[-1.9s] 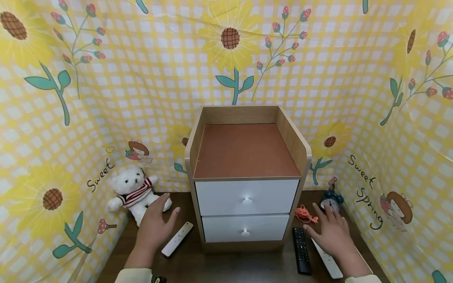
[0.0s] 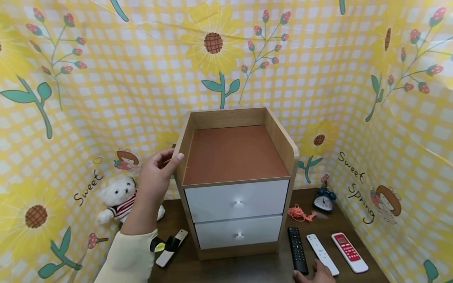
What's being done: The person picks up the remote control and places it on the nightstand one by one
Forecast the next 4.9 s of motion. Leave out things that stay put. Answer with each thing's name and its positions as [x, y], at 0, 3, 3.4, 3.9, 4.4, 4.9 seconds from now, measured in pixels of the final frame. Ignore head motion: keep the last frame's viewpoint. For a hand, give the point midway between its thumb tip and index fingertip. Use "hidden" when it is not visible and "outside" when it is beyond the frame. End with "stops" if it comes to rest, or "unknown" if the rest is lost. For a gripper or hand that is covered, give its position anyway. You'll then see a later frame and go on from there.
black remote control: [297, 250] [324, 231] [278, 203] [219, 152] [204, 150] [198, 149]
right hand: [296, 267] [317, 250] [278, 223] [221, 169] [201, 160] [194, 162]

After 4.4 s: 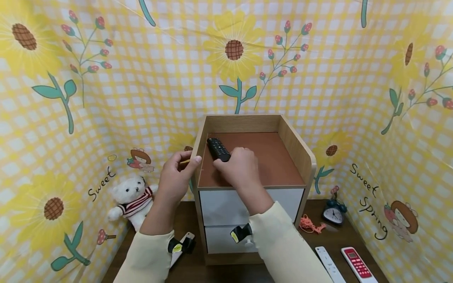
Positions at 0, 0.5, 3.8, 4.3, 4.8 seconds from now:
slim white remote control: [330, 265] [330, 265] [326, 245] [272, 174] [239, 146]
right hand: [217, 162] [210, 164] [323, 260] [269, 192] [234, 155]

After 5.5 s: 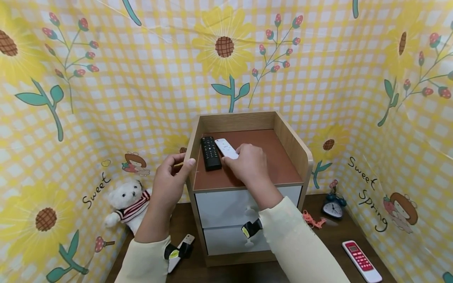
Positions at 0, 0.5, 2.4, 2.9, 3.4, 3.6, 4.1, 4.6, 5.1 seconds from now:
red and white remote control: [362, 261] [362, 261] [362, 261] [356, 260] [353, 260] [353, 247] [315, 215] [257, 154] [247, 144]

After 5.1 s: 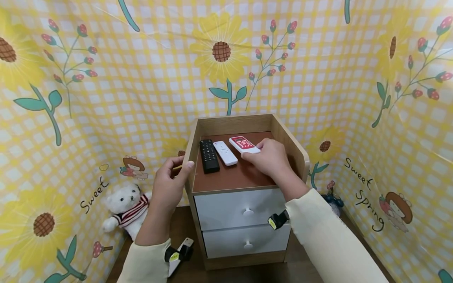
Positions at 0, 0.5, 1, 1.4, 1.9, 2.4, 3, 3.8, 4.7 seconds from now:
left hand: [184, 159] [184, 159] [184, 159] [184, 159] [184, 159] [183, 159] [178, 170] [162, 265] [169, 266]
right hand: [243, 153] [240, 156] [238, 159] [239, 160] [279, 150] [290, 154] stops

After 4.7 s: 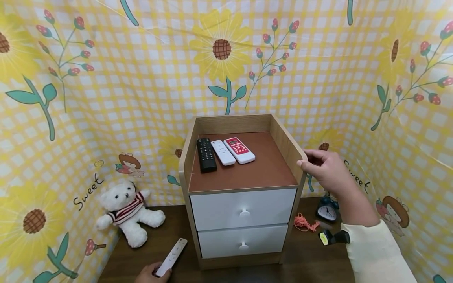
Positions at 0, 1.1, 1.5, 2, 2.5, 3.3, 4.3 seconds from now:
slim white remote control: [171, 258] [184, 224] [245, 198] [264, 163] stops
left hand: [163, 266] [167, 240] [226, 212] [250, 172] [255, 167] [256, 167] [260, 165]

